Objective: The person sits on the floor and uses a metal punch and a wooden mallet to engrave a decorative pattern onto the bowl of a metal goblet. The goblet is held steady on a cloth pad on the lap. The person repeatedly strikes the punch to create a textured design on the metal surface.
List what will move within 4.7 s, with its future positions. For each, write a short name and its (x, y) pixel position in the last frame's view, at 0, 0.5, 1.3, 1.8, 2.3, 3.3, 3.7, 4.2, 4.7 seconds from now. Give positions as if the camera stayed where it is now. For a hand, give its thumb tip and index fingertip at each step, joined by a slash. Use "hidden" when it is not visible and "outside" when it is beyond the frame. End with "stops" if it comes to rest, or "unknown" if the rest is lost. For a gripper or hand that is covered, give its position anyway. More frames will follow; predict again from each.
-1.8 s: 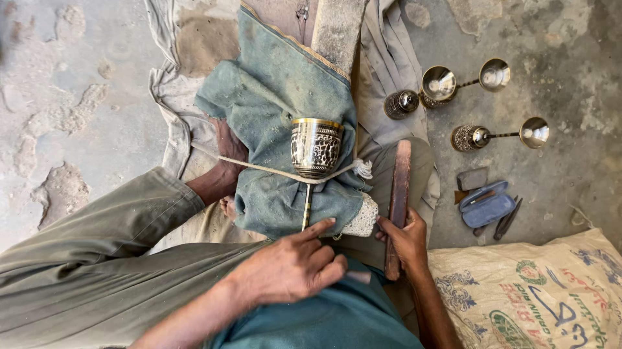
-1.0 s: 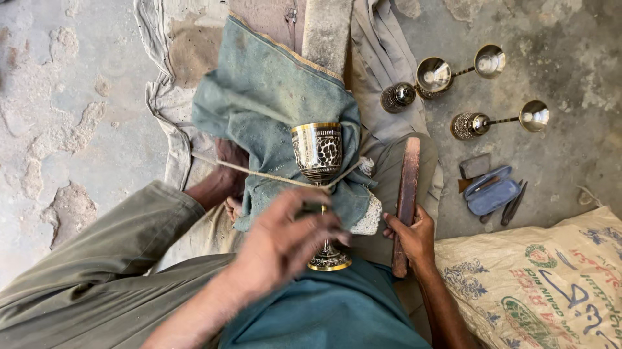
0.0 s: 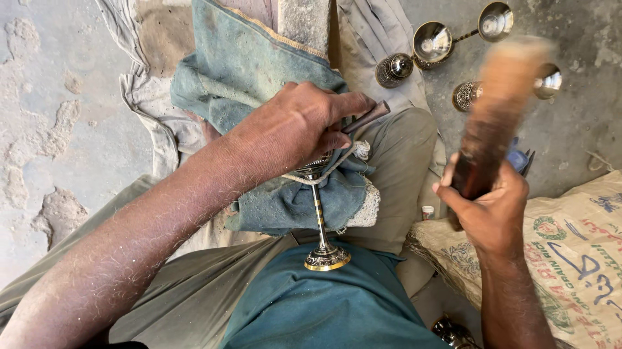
metal punch: (363, 118) (375, 125) (361, 146) (373, 171) (369, 157) (371, 162) (369, 161) (368, 160) (362, 160)
wooden mallet stick: (491, 131) (505, 159) (526, 234) (428, 206) (474, 200) (503, 226) (436, 202) (445, 198) (460, 196)
left hand: (348, 141)/(371, 102) (346, 138)/(371, 112) (354, 161)/(389, 134) (361, 156)/(384, 162) (345, 170)/(389, 142) (350, 176)/(394, 152) (344, 174)/(393, 150) (342, 174)/(391, 144) (339, 177)/(383, 146)
right hand: (438, 185)/(454, 166) (428, 198)/(448, 179) (433, 222)/(450, 218) (399, 231)/(413, 227) (414, 236)/(436, 215) (417, 233)/(435, 224) (415, 240)/(429, 233) (419, 236)/(434, 227) (423, 233)/(440, 221)

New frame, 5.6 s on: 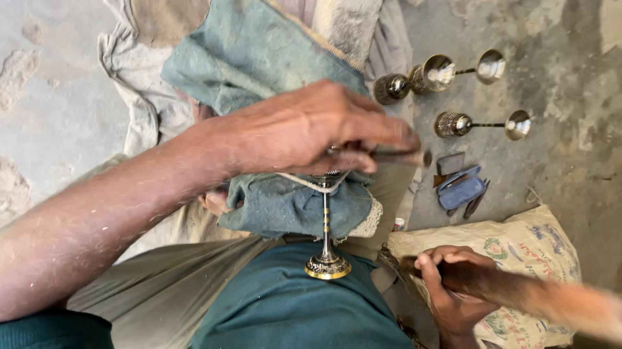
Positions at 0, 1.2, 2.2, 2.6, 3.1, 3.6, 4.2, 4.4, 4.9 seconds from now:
metal punch: (397, 156) (327, 114) (300, 110) (299, 108) (304, 115) (305, 111) (309, 107) (306, 109) (312, 117)
wooden mallet stick: (520, 293) (452, 71) (422, 38) (423, 68) (417, 90) (397, 57) (489, 54) (418, 41) (414, 88)
left hand: (376, 178)/(414, 153) (337, 137)/(320, 107) (322, 126)/(296, 105) (319, 124)/(294, 105) (322, 126)/(299, 102) (325, 126)/(303, 100) (323, 126)/(306, 96) (323, 126)/(308, 98) (325, 125)/(311, 103)
right hand: (420, 255)/(442, 249) (514, 114)/(529, 89) (515, 107)/(513, 57) (515, 107)/(509, 50) (492, 120)/(500, 71) (490, 120)/(498, 68) (481, 112)/(485, 81) (476, 101)/(478, 60) (479, 108)/(489, 58)

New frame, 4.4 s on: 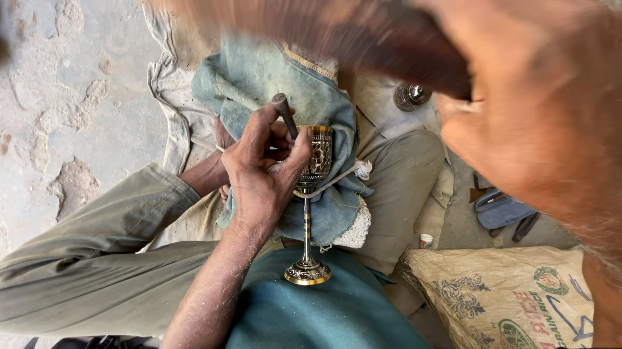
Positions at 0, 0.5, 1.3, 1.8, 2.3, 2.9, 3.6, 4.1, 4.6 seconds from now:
engraved metal goblet: (311, 175) (311, 175) (311, 175) (311, 175) (311, 175) (312, 171) (311, 161) stops
metal punch: (288, 116) (293, 124) (288, 115) (301, 123) (303, 121) (294, 152) (281, 138) (283, 100) (286, 98)
wooden mallet stick: (355, 37) (358, 85) (563, 55) (377, 78) (564, 59) (366, 127) (360, 125) outside (328, 34)
left hand: (306, 131)/(288, 106) (308, 131)/(290, 110) (313, 130)/(290, 126) (318, 144)/(297, 121) (320, 138)/(299, 135) (285, 170)/(285, 143) (290, 159)/(281, 130) (312, 110)/(279, 117) (314, 109)/(285, 111)
right hand: (438, 93)/(423, 47) (441, 101)/(434, 44) (484, 107)/(480, 61) (486, 124)/(480, 80) (486, 120)/(497, 88) (354, 196)/(353, 149) (353, 199)/(355, 159) (440, 83)/outside (464, 70)/outside

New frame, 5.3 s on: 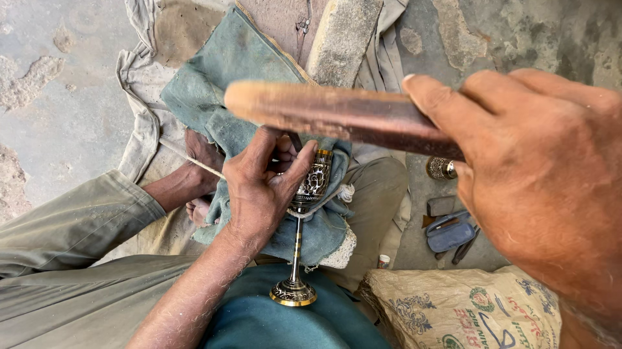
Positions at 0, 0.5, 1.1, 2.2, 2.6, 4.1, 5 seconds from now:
metal punch: (295, 142) (290, 132) (348, 135) (319, 133) (282, 170) (350, 153) (350, 152)
wooden mallet stick: (360, 116) (332, 78) (526, 144) (377, 243) hidden (438, 233) (523, 141)
left hand: (311, 149)/(290, 139) (310, 149)/(288, 127) (343, 164)/(350, 127) (311, 163)/(326, 132) (279, 190)/(283, 164) (333, 177)/(357, 139) (337, 179)/(355, 139)
right hand: (443, 159)/(419, 68) (444, 154)/(419, 64) (451, 183)/(470, 164) (364, 258)/(378, 239) (308, 279)/(298, 265) (400, 266)/(422, 240) (461, 199)/(473, 177)

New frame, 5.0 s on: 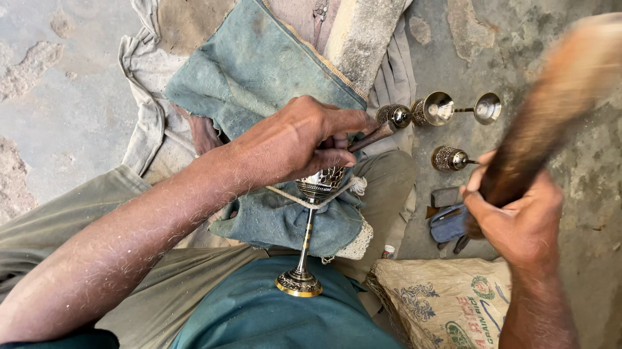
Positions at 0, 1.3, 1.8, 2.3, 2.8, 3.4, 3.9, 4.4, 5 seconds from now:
metal punch: (369, 139) (357, 126) (355, 123) (351, 125) (343, 130) (340, 130) (297, 128) (322, 146) (383, 170)
wooden mallet stick: (536, 131) (516, 70) (552, 79) (460, 121) (469, 114) (565, 78) (414, 142) (382, 154) (470, 231)
left hand: (355, 167)/(374, 125) (346, 157)/(361, 107) (342, 154)/(357, 103) (342, 155)/(356, 105) (339, 154)/(351, 108) (338, 158)/(344, 117) (298, 153)/(303, 122) (312, 165)/(325, 135) (361, 183)/(403, 163)
right hand: (470, 187)/(483, 166) (461, 164)/(470, 135) (489, 162)/(502, 129) (494, 165)/(491, 135) (499, 178)/(507, 146) (491, 152)/(513, 124) (387, 203)/(383, 175) (360, 206)/(356, 171) (397, 263)/(418, 246)

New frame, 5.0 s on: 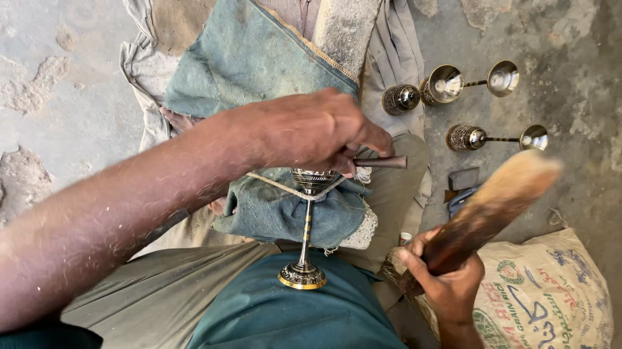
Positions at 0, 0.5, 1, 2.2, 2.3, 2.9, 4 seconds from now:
metal punch: (378, 162) (378, 186) (376, 180) (373, 178) (371, 179) (371, 179) (359, 179)
wooden mallet stick: (481, 218) (440, 257) (415, 237) (446, 243) (447, 244) (467, 248) (443, 230)
left hand: (356, 177)/(399, 153) (349, 193)/(400, 182) (345, 188)/(398, 181) (344, 187)/(393, 173) (343, 188)/(392, 172) (338, 190)/(388, 175) (346, 187)/(393, 178)
right hand: (405, 254)/(426, 236) (383, 261)/(397, 260) (385, 261)/(405, 258) (389, 259)/(403, 258) (394, 258)/(410, 255) (403, 257)/(414, 257) (401, 252)/(419, 246)

